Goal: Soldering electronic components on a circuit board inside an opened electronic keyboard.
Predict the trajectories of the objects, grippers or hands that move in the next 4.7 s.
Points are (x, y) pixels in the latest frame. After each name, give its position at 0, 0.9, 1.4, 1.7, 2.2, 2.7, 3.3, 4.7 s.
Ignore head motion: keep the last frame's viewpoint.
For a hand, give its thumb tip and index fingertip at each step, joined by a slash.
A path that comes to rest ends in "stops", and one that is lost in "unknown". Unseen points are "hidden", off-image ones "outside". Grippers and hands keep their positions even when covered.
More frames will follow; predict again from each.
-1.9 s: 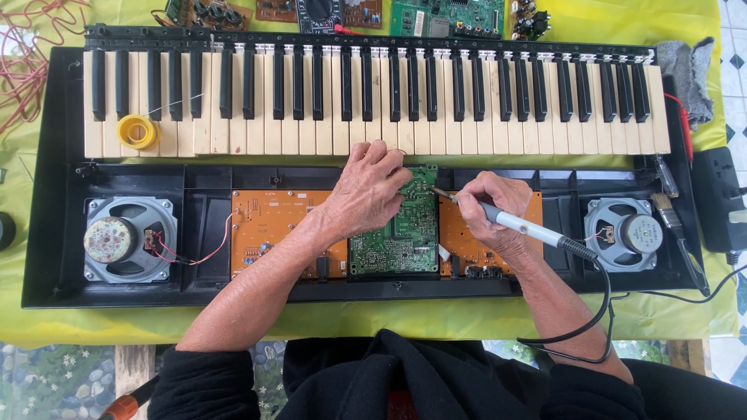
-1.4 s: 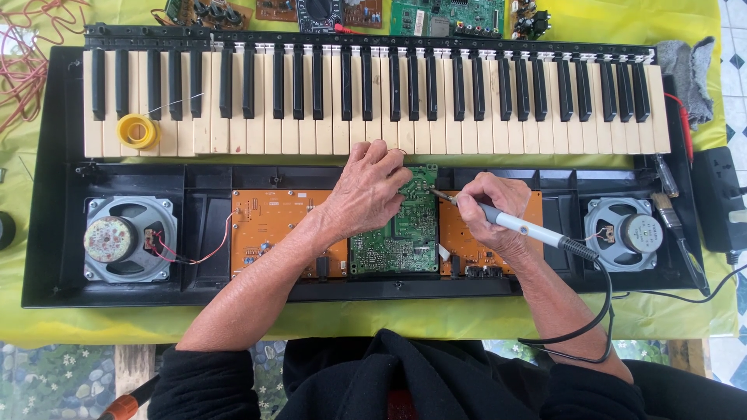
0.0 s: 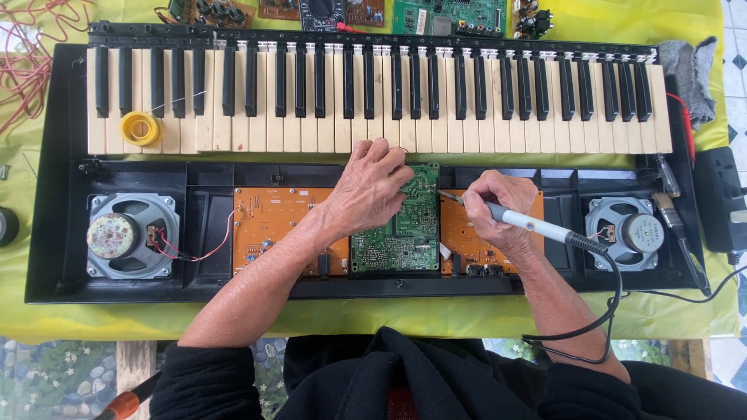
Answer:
white and grey soldering iron: (515, 218) (512, 220) (508, 220) (504, 219) (488, 189) (500, 195) (491, 198) (486, 201)
left hand: (398, 196)/(402, 179) (398, 196)/(401, 180) (399, 195)/(401, 180) (399, 196)/(402, 180) (394, 190)/(401, 180) (386, 172)/(394, 172) (389, 175)/(390, 166) (389, 173)/(389, 166)
right hand: (467, 186)/(470, 200) (464, 189)/(465, 203) (459, 190)/(460, 202) (453, 190)/(456, 202) (430, 178)/(442, 185) (441, 180)/(445, 187) (434, 183)/(438, 190) (429, 183)/(432, 192)

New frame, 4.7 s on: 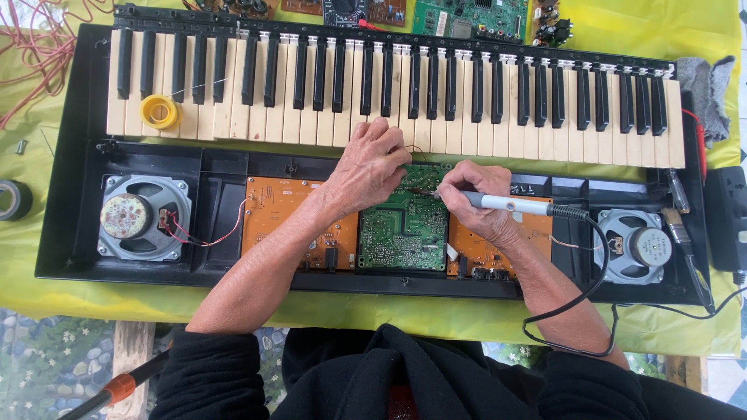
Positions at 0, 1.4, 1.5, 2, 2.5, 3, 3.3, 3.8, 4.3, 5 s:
left hand: (401, 171)/(403, 163) (402, 168)/(402, 163) (402, 167)/(401, 162) (400, 169)/(401, 163) (401, 169)/(402, 163) (401, 171)/(402, 164) (401, 171)/(402, 163) (412, 186)/(402, 166) (413, 193)/(401, 165) (414, 195)/(401, 166)

